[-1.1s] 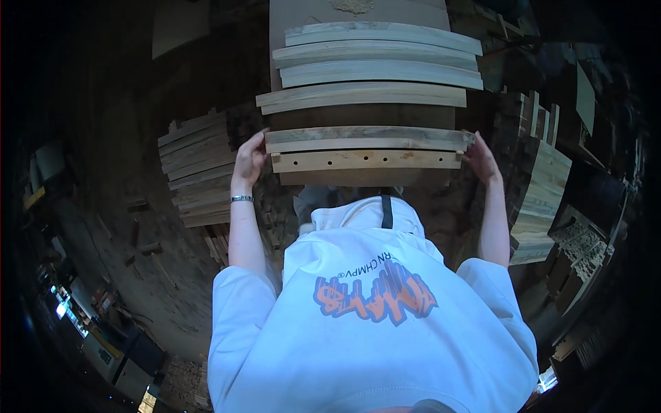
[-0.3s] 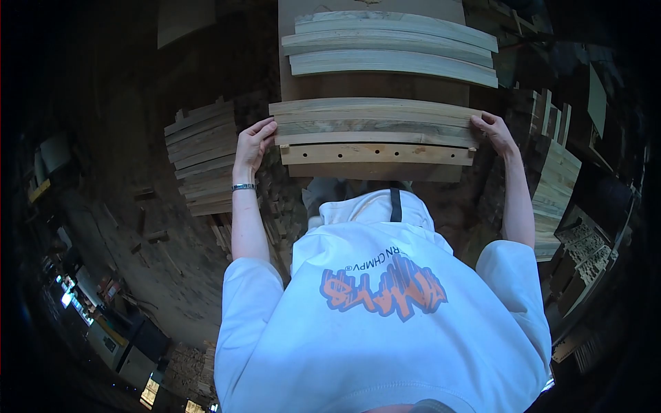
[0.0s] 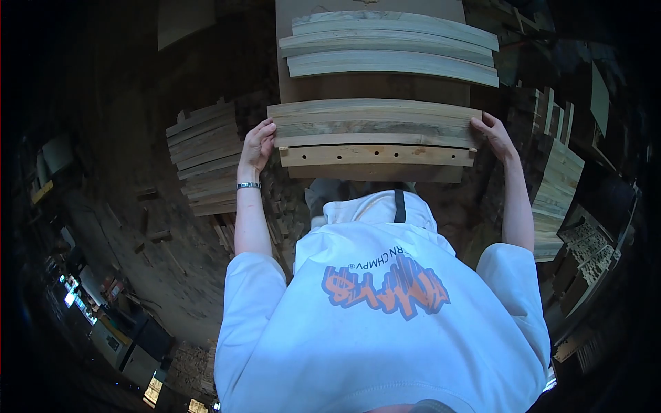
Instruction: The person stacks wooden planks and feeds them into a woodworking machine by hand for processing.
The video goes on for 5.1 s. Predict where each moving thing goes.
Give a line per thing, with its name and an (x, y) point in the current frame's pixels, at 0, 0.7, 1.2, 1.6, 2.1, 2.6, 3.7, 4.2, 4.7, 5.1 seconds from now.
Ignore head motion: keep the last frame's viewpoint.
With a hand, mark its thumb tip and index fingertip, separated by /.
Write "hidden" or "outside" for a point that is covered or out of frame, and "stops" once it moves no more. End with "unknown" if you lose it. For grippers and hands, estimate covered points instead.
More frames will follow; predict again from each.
pale wooden plank: (393, 63) (377, 66) (376, 89) stops
pale greenish wooden plank: (385, 41) (385, 41) (385, 41) (385, 41) (378, 67) (378, 53) (375, 67) stops
pale wooden plank: (395, 23) (395, 23) (395, 23) (395, 23) (395, 23) (395, 23) (395, 23) (395, 23) (375, 22) (378, 43)
left hand: (273, 125)/(276, 116) (270, 76)/(277, 79) (266, 103)/(272, 101) (265, 91)/(274, 88) (266, 83)/(271, 82) (264, 60)/(271, 73) (264, 81)/(269, 81) (266, 84)/(272, 79) (263, 38)/(268, 37) (264, 58)/(271, 57)
right hand: (472, 121)/(468, 116) (475, 74)/(470, 75) (478, 88)/(472, 91) (483, 65)/(473, 76) (476, 79)/(470, 76) (479, 66)/(476, 60) (479, 70)/(470, 73) (479, 71)/(469, 75) (473, 41)/(471, 42) (478, 54)/(469, 57)

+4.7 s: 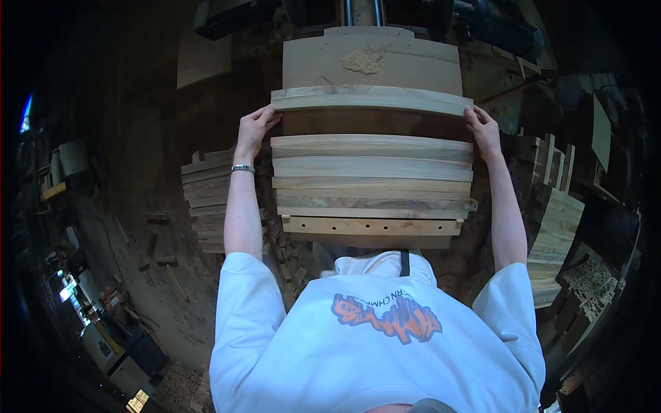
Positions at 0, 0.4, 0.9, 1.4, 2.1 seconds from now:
wooden plank with dark grey streaks: (374, 206) (374, 206) (374, 206) (370, 202) (372, 110)
tan wooden plank: (372, 187) (372, 187) (372, 187) (369, 185) (372, 89)
pale wooden plank: (372, 167) (372, 167) (372, 167) (371, 161) (373, 71)
pale greenish wooden plank: (372, 146) (372, 146) (372, 146) (367, 149) (368, 49)
pale wooden plank: (372, 97) (374, 119) (372, 123) (365, 136) (365, 30)
sliding saw table with wooden fence: (372, 138) (372, 138) (372, 138) (369, 141) (371, 54)
left hand: (270, 108)/(275, 105) (270, 129)/(277, 126) (272, 131)/(279, 129) (360, 148)/(353, 125) (380, 36)/(368, 24)
right hand: (467, 108)/(467, 107) (472, 122)/(464, 123) (471, 121)/(465, 122) (359, 217)/(376, 189) (352, 110)/(366, 90)

